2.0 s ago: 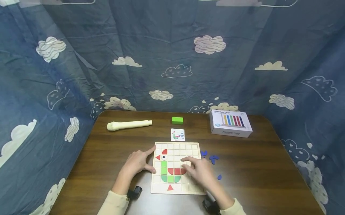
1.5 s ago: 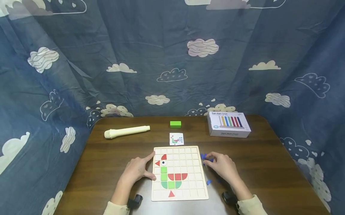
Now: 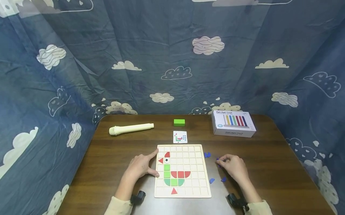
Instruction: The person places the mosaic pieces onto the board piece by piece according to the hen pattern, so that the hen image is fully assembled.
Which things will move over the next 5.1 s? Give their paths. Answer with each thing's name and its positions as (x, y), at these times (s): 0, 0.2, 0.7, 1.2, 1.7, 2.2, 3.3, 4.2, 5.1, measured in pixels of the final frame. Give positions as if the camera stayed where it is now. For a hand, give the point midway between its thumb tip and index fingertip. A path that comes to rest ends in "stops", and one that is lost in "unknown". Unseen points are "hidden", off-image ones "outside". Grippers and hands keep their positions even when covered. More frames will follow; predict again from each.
blue semicircle mosaic piece: (218, 159) (217, 158) (215, 161) (213, 162) (210, 162) (211, 161) (204, 159) (190, 164) (188, 166)
right hand: (223, 161) (223, 161) (223, 160) (221, 161) (216, 163) (214, 161) (208, 158) (193, 165) (192, 165)

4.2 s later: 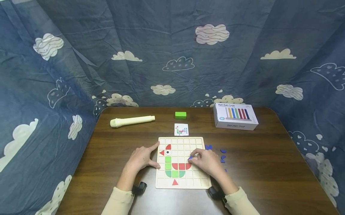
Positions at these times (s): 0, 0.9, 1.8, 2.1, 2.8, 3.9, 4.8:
right hand: (194, 158) (193, 158) (216, 148) (233, 150) (226, 153) (224, 153) (223, 152)

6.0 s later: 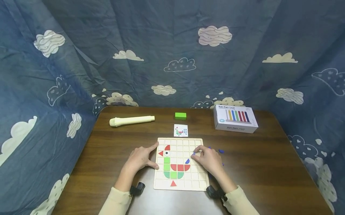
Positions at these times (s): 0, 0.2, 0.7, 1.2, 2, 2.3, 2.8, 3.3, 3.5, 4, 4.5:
blue semicircle mosaic piece: (221, 151) (221, 151) (221, 151) (221, 151) (221, 150) (220, 150) (220, 151) (221, 148) (220, 149) (205, 155) (195, 159)
right hand: (198, 154) (198, 153) (198, 153) (202, 149) (228, 150) (225, 148) (228, 148) (225, 147) (224, 148) (210, 154) (198, 159)

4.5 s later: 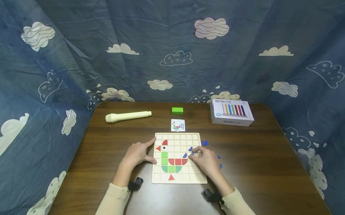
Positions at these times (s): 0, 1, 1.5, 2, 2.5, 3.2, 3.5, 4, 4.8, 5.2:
blue semicircle mosaic piece: (220, 166) (220, 166) (220, 166) (220, 166) (203, 159) (193, 161) stops
right hand: (196, 153) (198, 152) (227, 159) (223, 165) (207, 159) (197, 161) (197, 161) (203, 156) (223, 156) (221, 153)

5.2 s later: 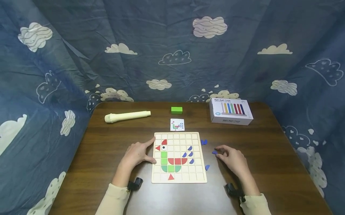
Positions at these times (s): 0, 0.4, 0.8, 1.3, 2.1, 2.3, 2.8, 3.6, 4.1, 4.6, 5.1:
blue semicircle mosaic piece: (215, 152) (215, 153) (216, 152) (220, 149) (219, 150) (218, 150) (200, 146) (196, 147) stops
blue semicircle mosaic piece: (208, 167) (208, 167) (208, 167) (208, 167) (208, 167) (208, 167) (208, 167) (208, 167) (208, 167) (207, 167) (208, 160)
right hand: (221, 152) (220, 152) (222, 152) (227, 148) (224, 149) (223, 150) (205, 146) (201, 147) (205, 147) (213, 167) (215, 160)

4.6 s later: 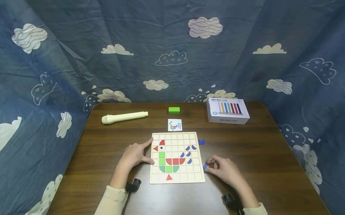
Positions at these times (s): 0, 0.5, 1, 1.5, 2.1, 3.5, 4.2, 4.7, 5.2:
blue semicircle mosaic piece: (205, 167) (206, 160) (207, 156) (206, 155) (195, 154) stops
blue semicircle mosaic piece: (203, 142) (203, 142) (203, 142) (203, 142) (203, 142) (203, 143) (201, 142) (199, 155) (196, 161)
right hand: (211, 166) (212, 159) (216, 155) (212, 154) (200, 153) (208, 141) (207, 143) (205, 154) (202, 161)

